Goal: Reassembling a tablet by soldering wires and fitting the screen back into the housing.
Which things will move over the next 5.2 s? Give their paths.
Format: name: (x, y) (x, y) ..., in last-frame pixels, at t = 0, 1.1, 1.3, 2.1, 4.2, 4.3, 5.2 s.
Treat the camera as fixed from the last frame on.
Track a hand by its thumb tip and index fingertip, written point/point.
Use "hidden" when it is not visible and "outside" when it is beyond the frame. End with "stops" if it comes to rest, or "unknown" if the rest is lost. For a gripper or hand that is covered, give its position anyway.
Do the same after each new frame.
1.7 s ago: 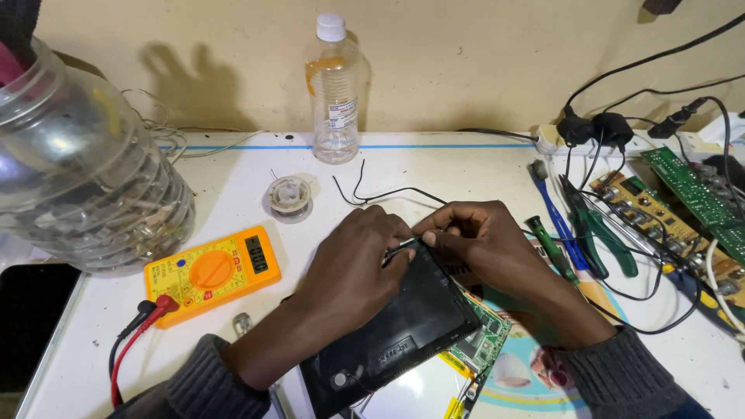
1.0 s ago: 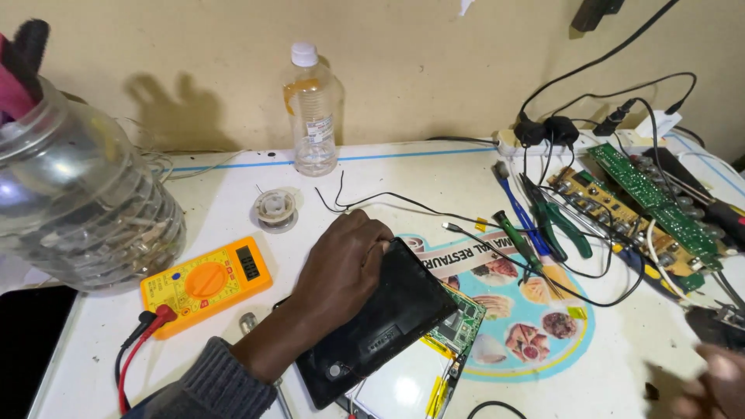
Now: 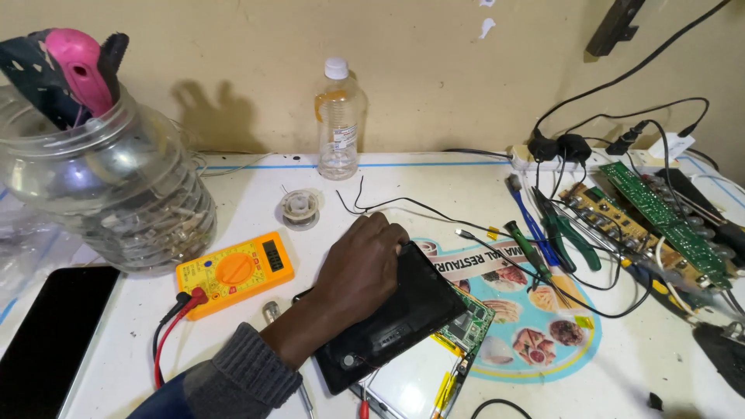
black tablet back cover: (392, 318) (387, 322) (386, 323) (388, 323) (386, 316) (385, 313) (379, 256)
tablet body with cracked screen: (425, 365) (425, 365) (425, 365) (425, 365) (425, 365) (425, 365) (422, 340)
left hand: (394, 246)/(403, 245) (393, 256)/(400, 252) (393, 255)/(401, 251) (392, 255)/(403, 249) (342, 279)/(341, 289) (344, 270)/(343, 284) (354, 231)/(344, 235)
right hand: (670, 342)/(658, 323) (468, 306)/(474, 287) (470, 306)/(476, 289) (476, 299)/(486, 288) unknown

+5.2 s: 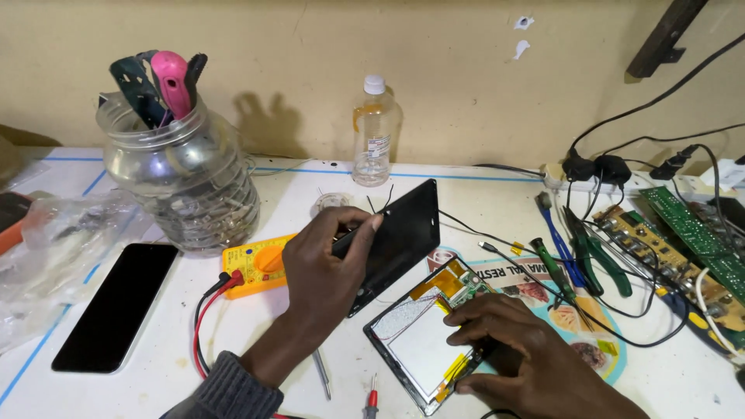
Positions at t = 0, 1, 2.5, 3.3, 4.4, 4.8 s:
black tablet back cover: (396, 242) (463, 301) (448, 328) (442, 342) (452, 274) (405, 280)
tablet body with cracked screen: (433, 332) (485, 342) hidden hidden hidden (425, 307)
left hand: (374, 218)/(366, 221) (481, 358)/(466, 320) (442, 402)/(427, 290) (430, 313)/(423, 309) (431, 302)/(418, 253) (404, 293)/(441, 283)
right hand: (454, 386)/(451, 348) (535, 282)/(517, 268) (517, 315)/(511, 297) (500, 310)/(499, 300) (477, 333)/(493, 282) (430, 391)/(431, 318)

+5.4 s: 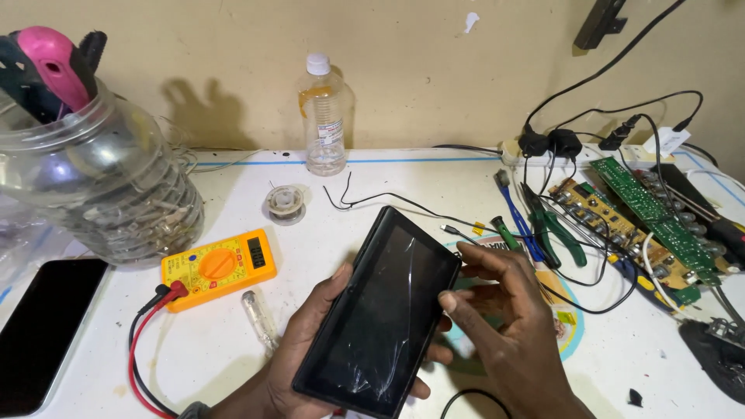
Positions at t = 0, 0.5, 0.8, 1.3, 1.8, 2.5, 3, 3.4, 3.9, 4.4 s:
tablet body with cracked screen: (378, 312) (380, 323) (386, 322) (414, 319) (404, 355) (389, 334) (391, 265) (423, 231) (423, 234) (399, 240)
left hand: (347, 265)/(439, 293) (375, 283)/(433, 311) (356, 266)/(419, 295) (388, 288)/(413, 287) (374, 263)/(399, 282) (378, 229)/(391, 260) (349, 223)/(378, 222) (383, 262)/(375, 282) (390, 267)/(379, 283) (421, 281)/(384, 216)
right hand: (447, 297)/(457, 250) (449, 298)/(463, 270) (462, 283)/(457, 279) (465, 258)/(459, 269) (444, 272)/(445, 286) (433, 258)/(427, 271) (417, 298)/(408, 293) (447, 266)/(444, 266) (440, 284)/(436, 262) (407, 322)/(421, 275)

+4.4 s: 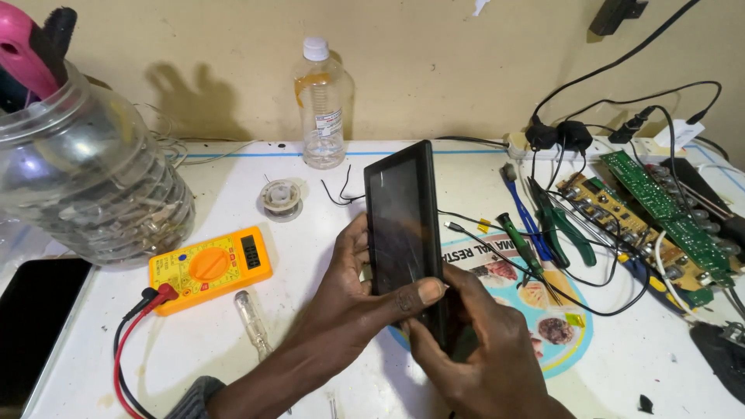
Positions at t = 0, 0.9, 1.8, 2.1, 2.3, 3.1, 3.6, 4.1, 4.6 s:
black tablet back cover: (431, 233) (383, 247) hidden hidden hidden (456, 273) (459, 278) (463, 284) (441, 279)
tablet body with cracked screen: (403, 239) (376, 253) (432, 270) (437, 265) (468, 303) (448, 301) (442, 249) (462, 302) (447, 312)
left hand: (428, 284)/(386, 212) (408, 274)/(378, 224) (376, 248)/(400, 233) (384, 254)/(411, 249) (419, 280)/(442, 269) (393, 285)/(395, 269) (383, 257)/(399, 260) (424, 314)/(429, 274) (425, 315)/(436, 284)
right hand: (411, 325)/(426, 275) (417, 328)/(413, 294) (493, 262)/(483, 273) (501, 256)/(492, 266) (528, 248)/(527, 205) (498, 290)/(501, 266) (531, 258)/(527, 245) (489, 306)/(485, 264) (483, 312)/(484, 294)

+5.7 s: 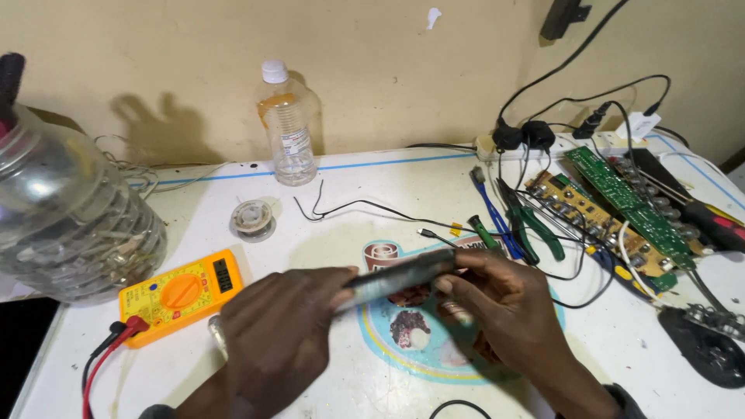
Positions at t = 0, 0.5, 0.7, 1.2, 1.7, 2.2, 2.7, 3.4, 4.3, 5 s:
black tablet back cover: (396, 277) (405, 282) (409, 286) (394, 291) (402, 311) (424, 284) (421, 279) (410, 294) hidden hidden
tablet body with cracked screen: (398, 287) (402, 299) (411, 305) (399, 311) (399, 325) (424, 289) (421, 285) (410, 300) (385, 284) (379, 266)
left hand: (340, 294)/(351, 278) (371, 311)/(366, 263) (376, 318)/(385, 289) (364, 315)/(375, 297) (367, 337)/(383, 293) (339, 300)/(357, 261) (337, 299)/(355, 266) (347, 305)/(356, 287) (336, 269)/(339, 246) (311, 216)/(330, 243)
right hand: (437, 289)/(431, 257) (458, 294)/(450, 266) (443, 304)/(434, 275) (420, 313)/(422, 281) (442, 310)/(426, 293) (448, 295)/(454, 274) (448, 295)/(458, 276) (456, 316)/(468, 295) (459, 289)/(457, 264) (443, 243)/(444, 228)

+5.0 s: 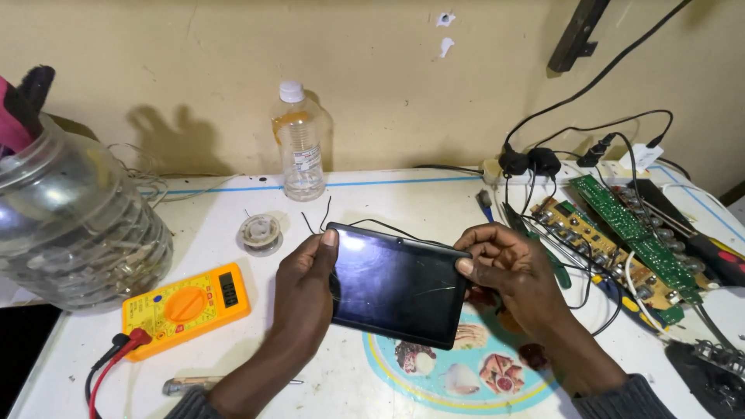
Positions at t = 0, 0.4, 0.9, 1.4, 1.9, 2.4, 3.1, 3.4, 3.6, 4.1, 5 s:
tablet body with cracked screen: (396, 285) (394, 293) (390, 301) (391, 301) (392, 301) (392, 300) (387, 300) (388, 301) (388, 301) (389, 301) (382, 273)
left hand: (331, 232)/(348, 259) (327, 236)/(347, 257) (326, 240)/(311, 275) (327, 240)/(318, 276) (323, 239)/(321, 277) (322, 240)/(323, 277) (322, 241)/(344, 260) (320, 242)/(348, 253) (320, 243)/(346, 258) (321, 242)/(344, 259) (310, 235)/(332, 246)
right hand: (460, 265)/(461, 250) (456, 270)/(454, 259) (454, 281)/(452, 267) (455, 280)/(453, 268) (458, 281)/(456, 267) (462, 281)/(459, 268) (463, 282)/(460, 267) (463, 282)/(461, 268) (464, 283)/(460, 269) (465, 283)/(460, 269) (446, 229)/(443, 228)

